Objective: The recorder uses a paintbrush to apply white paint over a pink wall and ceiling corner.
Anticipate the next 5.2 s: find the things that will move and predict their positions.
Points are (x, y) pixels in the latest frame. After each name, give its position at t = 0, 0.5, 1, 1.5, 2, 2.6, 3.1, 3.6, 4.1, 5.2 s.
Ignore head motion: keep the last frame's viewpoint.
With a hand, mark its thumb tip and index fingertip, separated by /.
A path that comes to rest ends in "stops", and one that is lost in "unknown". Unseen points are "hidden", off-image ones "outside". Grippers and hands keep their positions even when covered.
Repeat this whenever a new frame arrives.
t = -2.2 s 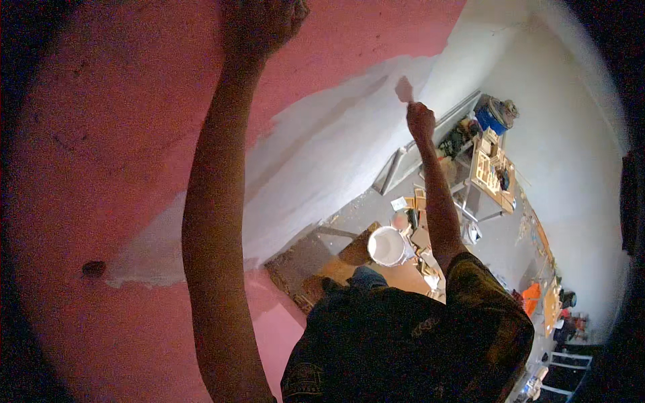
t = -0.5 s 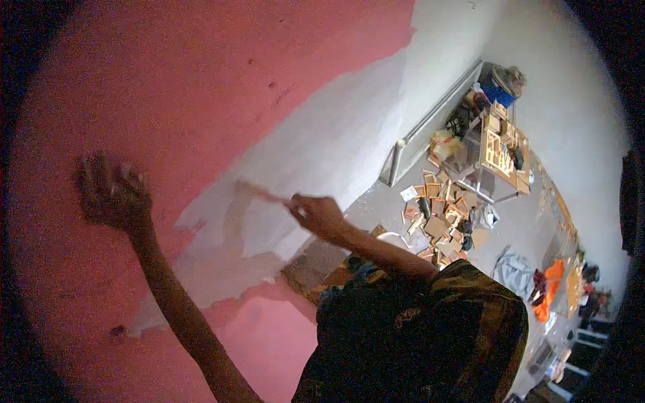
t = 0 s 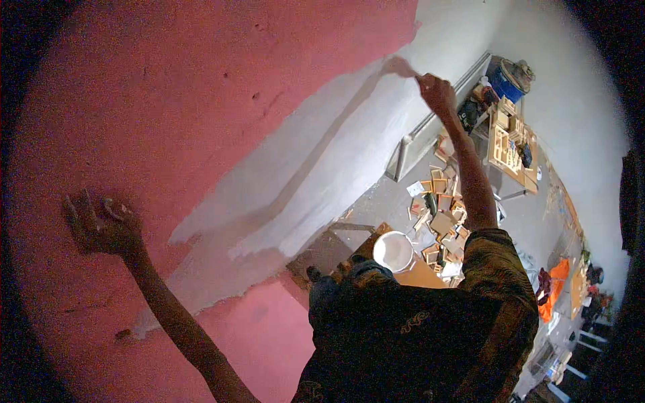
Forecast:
paintbrush: (406, 71) (309, 140) (420, 56) (348, 104) (223, 225) (176, 298) (299, 177) (196, 259) (178, 272) (194, 265)
left hand: (103, 197)/(82, 187) (107, 189)/(85, 177) (106, 191)/(89, 179) (108, 190)/(87, 184) (110, 266)/(91, 263) (113, 270)/(102, 273) (110, 267)/(100, 271) (116, 266)/(102, 271) (118, 273)/(104, 271) (134, 275)/(110, 269)
right hand: (416, 78)/(423, 83) (333, 147)/(344, 149) (430, 63)/(440, 73) (357, 119)/(365, 124) (238, 242)/(250, 242) (194, 305)/(199, 300) (305, 195)/(319, 199) (212, 272)/(223, 272) (201, 279)/(208, 274) (211, 277)/(217, 275)

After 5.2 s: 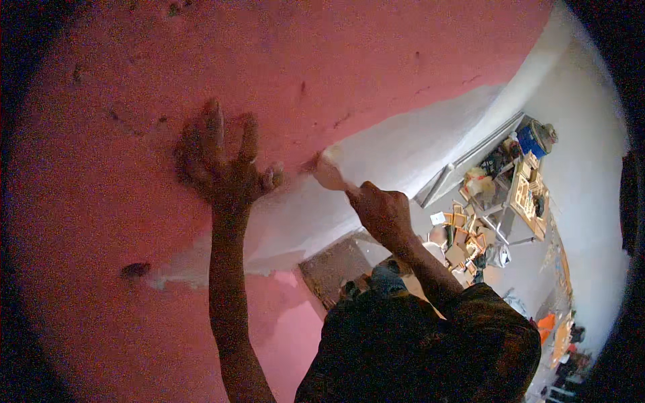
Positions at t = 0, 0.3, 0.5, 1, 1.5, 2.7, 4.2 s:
paintbrush: (335, 177) (278, 203) (277, 203) (387, 161) (307, 178) (434, 135) (461, 282)
left hand: (273, 144)/(254, 110) (266, 144)/(249, 110) (260, 140)/(251, 110) (227, 121)/(216, 99) (230, 137)/(223, 109) (228, 135)/(218, 109) (437, 297)/(433, 292)
right hand: (355, 195)/(363, 195) (299, 215)/(296, 210) (310, 211)/(317, 207) (405, 183)/(401, 178) (333, 187)/(344, 185) (434, 153)/(434, 155) (461, 290)/(464, 293)

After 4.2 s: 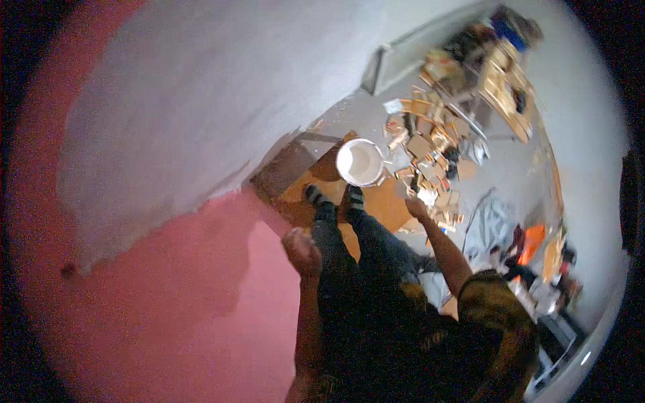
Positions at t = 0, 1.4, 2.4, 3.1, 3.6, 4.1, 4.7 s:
paintbrush: (411, 191) (385, 179) (112, 235) (86, 240) (80, 244) (83, 216) (79, 210)
left hand: (313, 234)/(307, 228) (302, 218)/(300, 215) unknown
right hand: (411, 202)/(416, 206) (394, 189)/(395, 188) (120, 239)/(129, 239) (92, 242)/(101, 246) (89, 243)/(94, 243) (94, 238)/(97, 241) (95, 227)/(94, 218)

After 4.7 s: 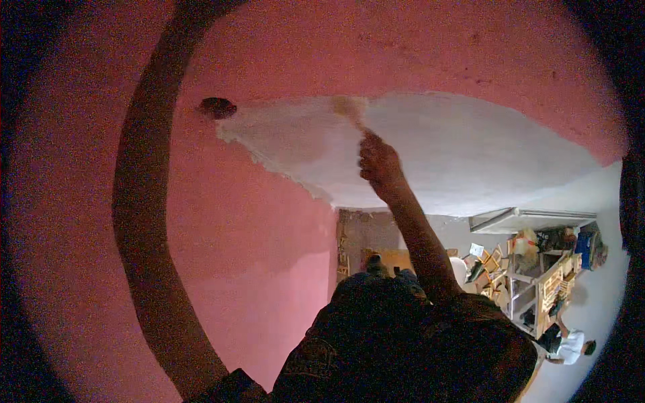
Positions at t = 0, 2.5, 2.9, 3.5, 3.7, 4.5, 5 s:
paintbrush: (353, 114) (461, 139) (277, 137) (268, 124) (414, 122) (355, 217) (436, 306)
right hand: (358, 149)/(354, 138) (452, 160)/(446, 158) (265, 156)/(261, 159) (287, 145)/(284, 144) (415, 152)/(407, 147) (358, 241)/(358, 242) (439, 295)/(443, 298)

